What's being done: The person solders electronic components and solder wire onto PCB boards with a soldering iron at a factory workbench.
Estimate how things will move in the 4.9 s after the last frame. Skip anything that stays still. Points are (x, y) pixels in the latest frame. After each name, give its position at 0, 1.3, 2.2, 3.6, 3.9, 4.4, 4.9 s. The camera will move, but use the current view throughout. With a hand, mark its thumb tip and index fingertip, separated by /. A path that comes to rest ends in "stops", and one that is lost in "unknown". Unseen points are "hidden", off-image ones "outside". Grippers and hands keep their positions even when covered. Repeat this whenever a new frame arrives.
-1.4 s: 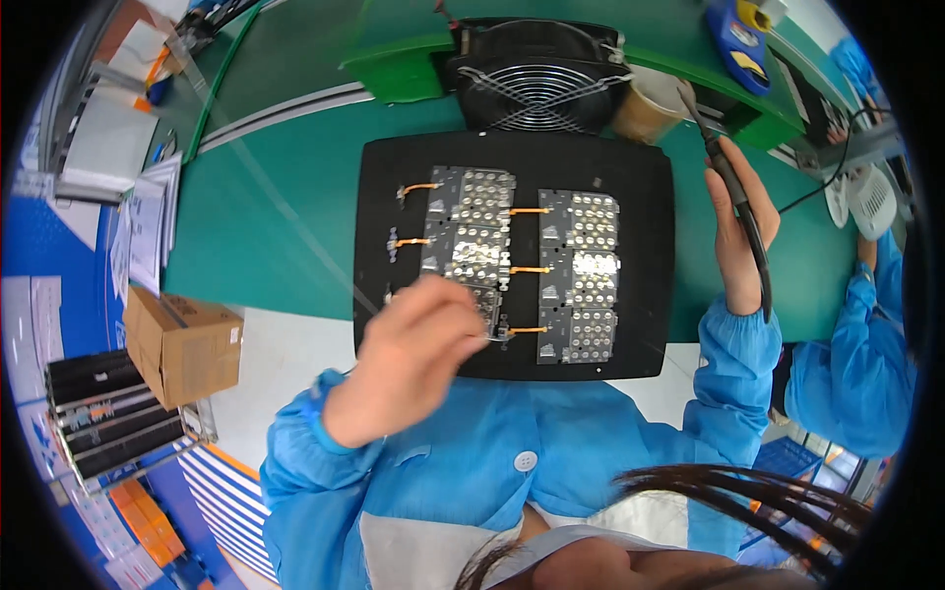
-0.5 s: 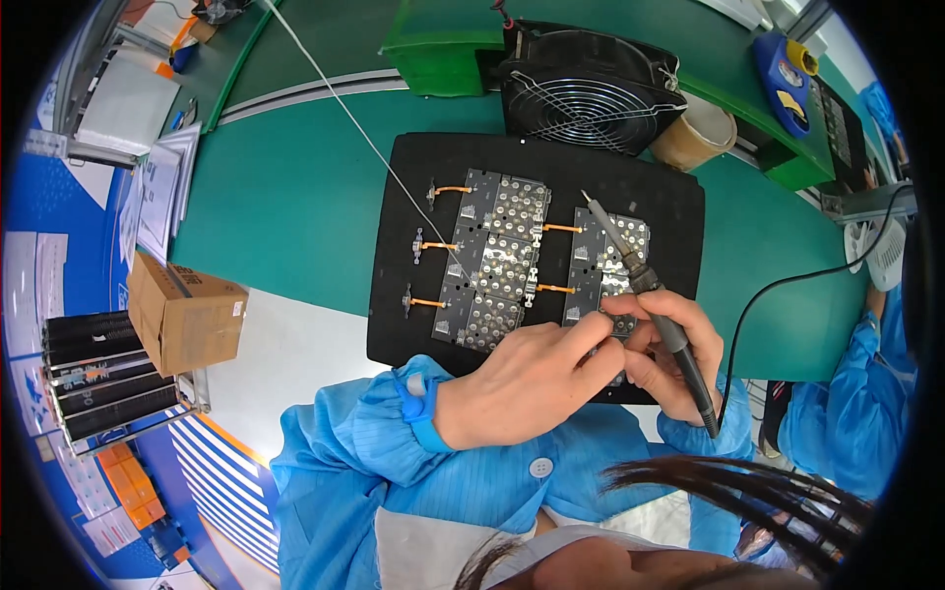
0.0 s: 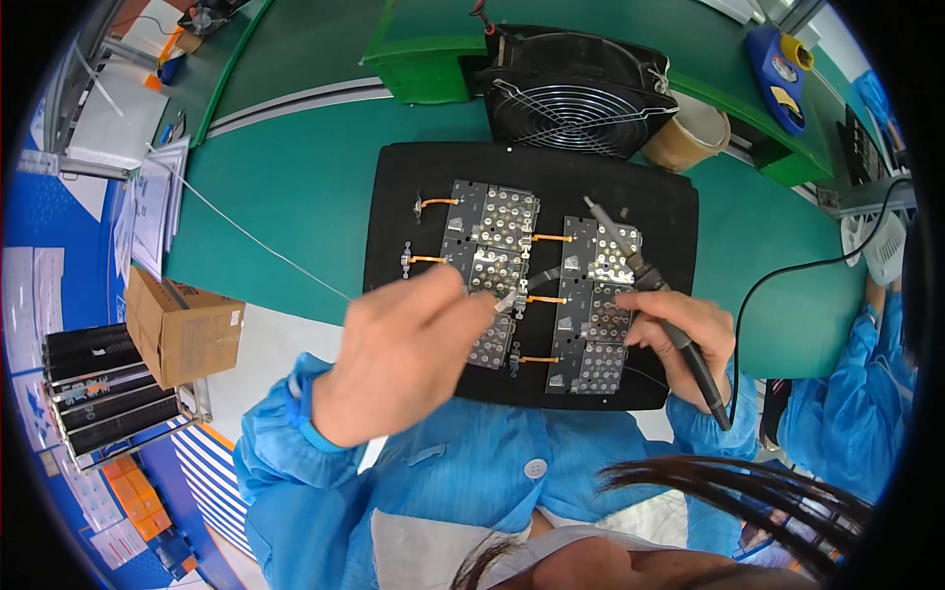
soldering iron: (657, 295) (669, 281) (670, 277) (714, 273) (768, 243) (710, 308) (656, 349)
solder wire: (273, 254) (363, 187) (414, 164) (408, 159) (395, 172) (361, 205) (368, 214)
left hand: (468, 330)/(485, 316) (507, 257)/(517, 251) (543, 243)/(546, 232) (546, 243)/(546, 235) (537, 240)/(544, 228) (504, 305)/(507, 295) (509, 313)/(515, 305)
right hand: (630, 337)/(637, 290) (649, 291)/(651, 255) (652, 281)/(656, 253) (700, 279)/(698, 249) (754, 236)/(763, 210) (685, 308)/(703, 273) (632, 355)/(642, 320)

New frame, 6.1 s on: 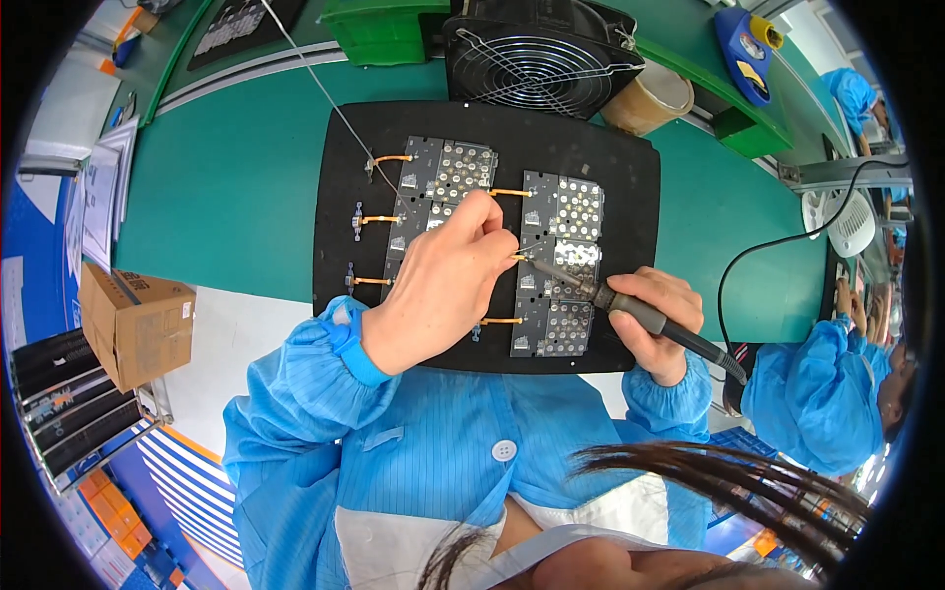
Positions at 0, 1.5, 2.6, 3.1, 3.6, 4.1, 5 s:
soldering iron: (629, 307) (631, 302) (638, 296) (699, 265) (716, 219) (629, 308) (631, 305)
solder wire: (369, 156) (365, 158) (356, 159) (352, 159) (329, 174) (328, 173) (363, 159)
right hand: (606, 316)/(614, 280) (607, 312)/(616, 277) (615, 305)/(618, 270) (687, 266)/(692, 235) (688, 207)/(708, 182) (600, 313)/(610, 279) (604, 313)/(614, 276)

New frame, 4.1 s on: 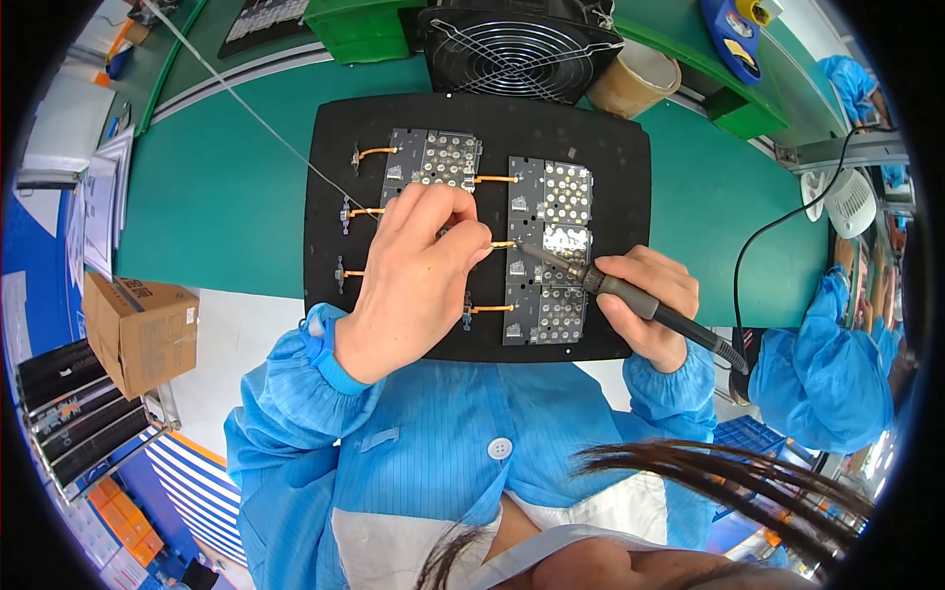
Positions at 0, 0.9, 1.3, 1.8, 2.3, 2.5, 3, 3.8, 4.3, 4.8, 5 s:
soldering iron: (623, 292) (626, 289) (626, 290) (629, 289) (652, 281) (719, 205) (641, 230) (615, 333) (620, 352) stops
solder wire: (314, 168) (349, 153) (349, 154) (344, 152) (338, 149) (336, 148) (345, 170) (317, 247) (339, 242) (358, 218) (364, 220)
left hand: (471, 252)/(477, 242) (490, 254)/(494, 239) (492, 251)/(493, 240) unknown
right hand: (594, 298)/(603, 263) (598, 298)/(607, 260) (595, 300)/(604, 262) (597, 298)/(606, 259) (624, 286)/(633, 250) (695, 200)/(708, 172) (612, 259)/(621, 200) (582, 364)/(590, 326) (592, 361)/(601, 322) stops

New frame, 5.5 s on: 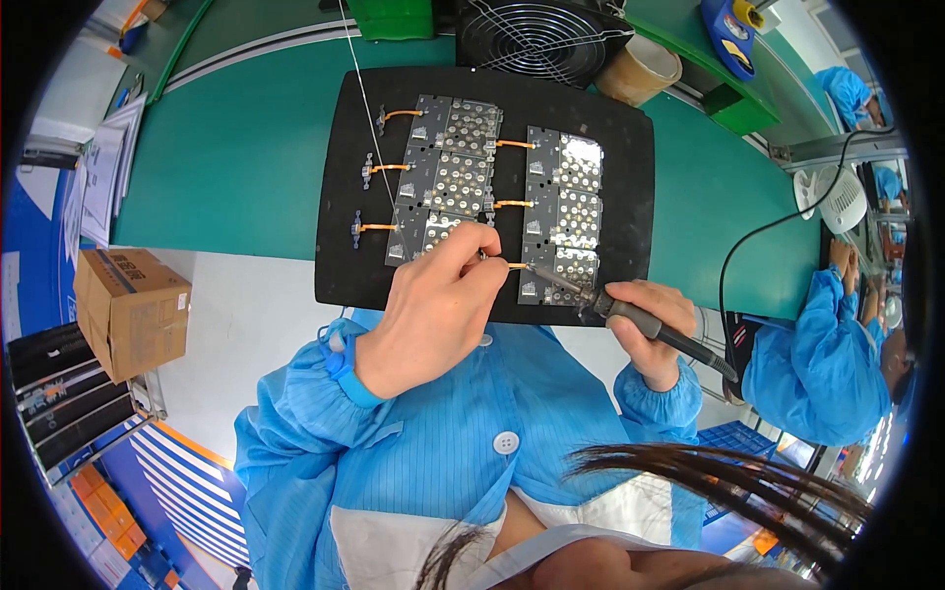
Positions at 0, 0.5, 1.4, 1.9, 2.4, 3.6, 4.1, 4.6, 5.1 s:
soldering iron: (631, 313) (634, 311) (632, 312) (635, 307) (632, 308) (631, 309) (630, 309) (631, 310) (652, 308)
right hand: (605, 323)/(611, 286) (609, 320)/(614, 286) (607, 321)/(613, 284) (611, 317)/(615, 283) (608, 321)/(613, 283) (609, 322)/(612, 283) (609, 323)/(613, 283) (610, 323)/(613, 285) (632, 321)/(633, 284)

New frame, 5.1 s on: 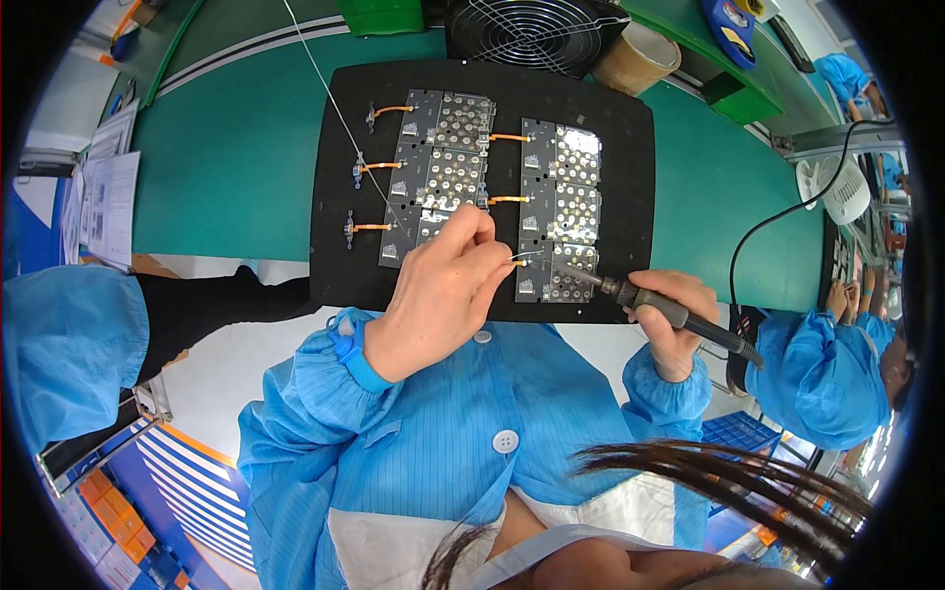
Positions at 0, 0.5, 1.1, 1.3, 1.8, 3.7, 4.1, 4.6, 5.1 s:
soldering iron: (654, 302) (708, 274) (696, 117) (702, 143) (659, 234) (641, 250) (632, 237) (622, 228) (544, 207)
solder wire: (369, 171) (365, 169) (250, 154) (208, 178) (227, 285) (206, 20) (255, 7) (261, 11) (284, 78)
black foam tray with circuit boards: (487, 187) (487, 187) (487, 187) (487, 187) (474, 182) outside outside stops
left hand: (504, 271)/(503, 262) (498, 269)/(499, 259) (370, 241)/(371, 227) (329, 240)/(324, 224) (312, 287)/(307, 262) (251, 22)/(252, 18) (296, 17)/(307, 21) (289, 1)/(308, 4) (425, 244)/(464, 226)
right hand: (634, 315)/(635, 277) (704, 280)/(698, 248) (681, 111)/(688, 85) (682, 130)/(683, 102) (643, 233)/(650, 204) (620, 266)/(627, 233) (613, 255)/(617, 214) (595, 256)/(602, 216) (502, 283)/(502, 205)

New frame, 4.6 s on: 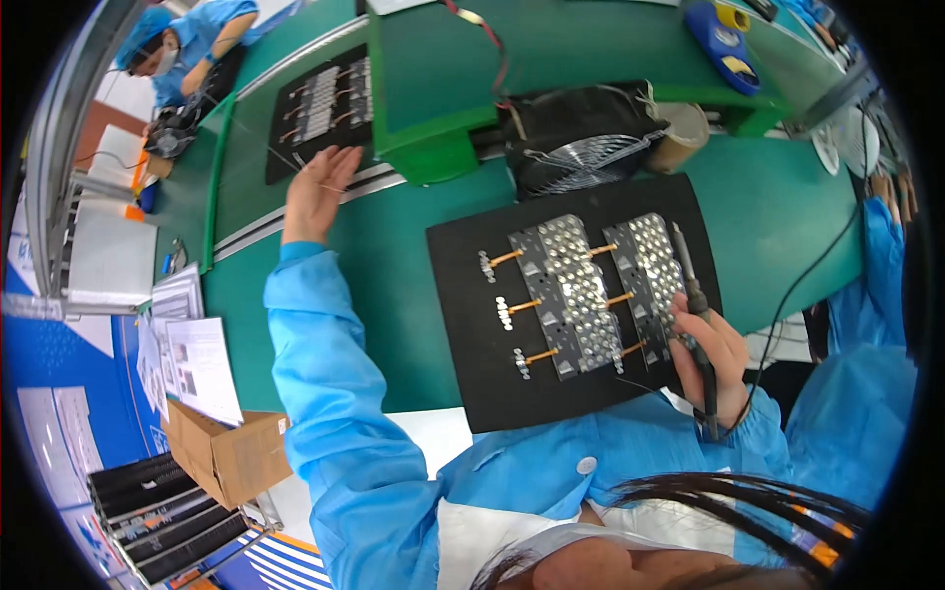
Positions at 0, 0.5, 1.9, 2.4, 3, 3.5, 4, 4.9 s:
soldering iron: (698, 317) (639, 339) (621, 251) stops
solder wire: (292, 164) (366, 260) (314, 343) (325, 347) (344, 326) (299, 297) (338, 298) (346, 302)
left hand: (317, 149)/(336, 146) (544, 383)/(573, 360) (493, 301)/(490, 293) (494, 297)/(492, 290) (505, 276)/(505, 272) (514, 266)/(510, 251) stops
right hand: (680, 344)/(682, 317) (618, 406)/(609, 352) (612, 267)/(596, 236) stops

